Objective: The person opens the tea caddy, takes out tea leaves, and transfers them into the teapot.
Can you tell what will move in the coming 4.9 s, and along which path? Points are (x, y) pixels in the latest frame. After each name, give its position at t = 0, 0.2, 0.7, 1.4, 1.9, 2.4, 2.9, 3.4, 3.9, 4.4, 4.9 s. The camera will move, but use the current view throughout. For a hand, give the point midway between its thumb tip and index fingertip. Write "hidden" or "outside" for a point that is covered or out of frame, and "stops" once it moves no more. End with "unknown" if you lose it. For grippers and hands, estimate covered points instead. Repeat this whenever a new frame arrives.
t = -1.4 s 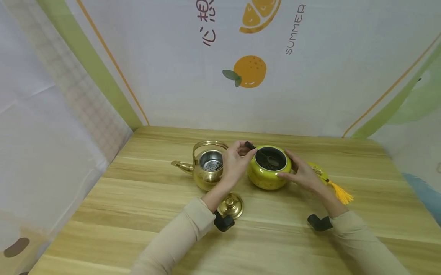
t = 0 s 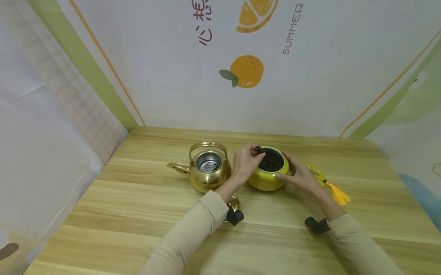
black-handled tea scoop: (263, 154) (263, 154) (264, 156) (265, 155) (262, 155) (261, 157) (259, 160) (256, 162) (250, 163) (229, 165) (206, 166)
left hand: (260, 152) (261, 153) (260, 154) (262, 154) (258, 155) (253, 156) (248, 159) (244, 162) (236, 164) (213, 165) (188, 169)

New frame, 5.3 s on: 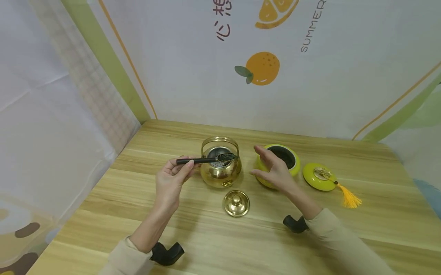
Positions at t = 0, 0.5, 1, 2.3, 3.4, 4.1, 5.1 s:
black-handled tea scoop: (205, 160) (198, 159) (199, 157) (206, 157) (208, 156) (178, 153) (162, 164)
left hand: (187, 161) (182, 160) (184, 159) (193, 155) (196, 153) (158, 151) (149, 167)
right hand: (250, 160) (232, 160) (227, 160) stops

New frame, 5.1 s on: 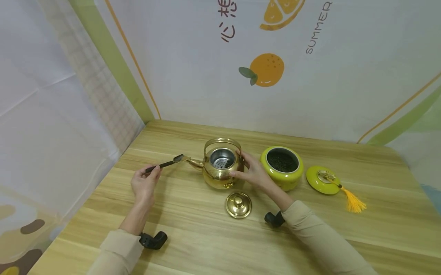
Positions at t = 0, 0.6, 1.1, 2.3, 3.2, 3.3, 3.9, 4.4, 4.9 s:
black-handled tea scoop: (165, 164) (168, 169) (175, 172) (175, 176) stops
gold teapot lid: (239, 205) (239, 205) (239, 205) (239, 205) (239, 205) (239, 205) (240, 206) (238, 204) (223, 181)
left hand: (152, 166) (156, 171) (163, 180) (182, 179) (235, 201) (236, 201) (237, 203) (234, 201) (217, 177)

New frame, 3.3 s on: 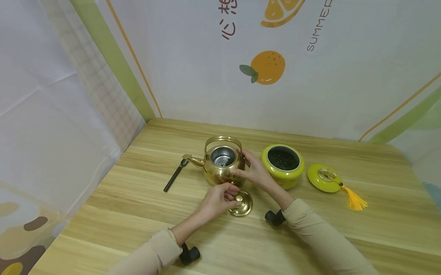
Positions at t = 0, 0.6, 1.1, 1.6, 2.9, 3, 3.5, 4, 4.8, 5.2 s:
gold teapot lid: (240, 203) (240, 204) (238, 202) (223, 179) (225, 155) stops
left hand: (236, 199) (238, 201) (235, 199) (218, 175) (219, 149) stops

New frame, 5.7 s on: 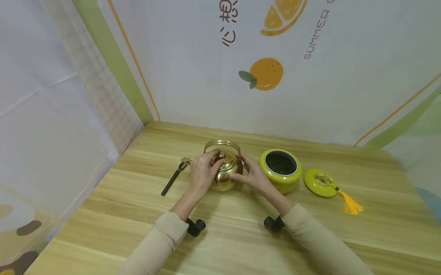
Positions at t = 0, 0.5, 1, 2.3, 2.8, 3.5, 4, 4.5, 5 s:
yellow tea caddy lid with tassel: (321, 182) (321, 182) (321, 182) (321, 182) (320, 182) (320, 182) (322, 178) (314, 161) (289, 158)
left hand: (219, 155) (227, 157) (262, 165) (267, 165) stops
right hand: (230, 163) (250, 176) (303, 166) (322, 178) (321, 178) (321, 178) (324, 174) (317, 158) (292, 154)

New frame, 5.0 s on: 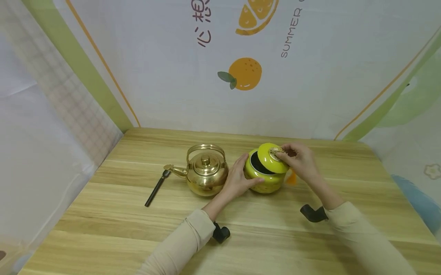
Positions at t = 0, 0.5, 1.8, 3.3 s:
yellow tea caddy lid with tassel: (273, 157) (267, 158) (265, 160) (265, 161)
right hand: (276, 153) (269, 153) (266, 154) (266, 157)

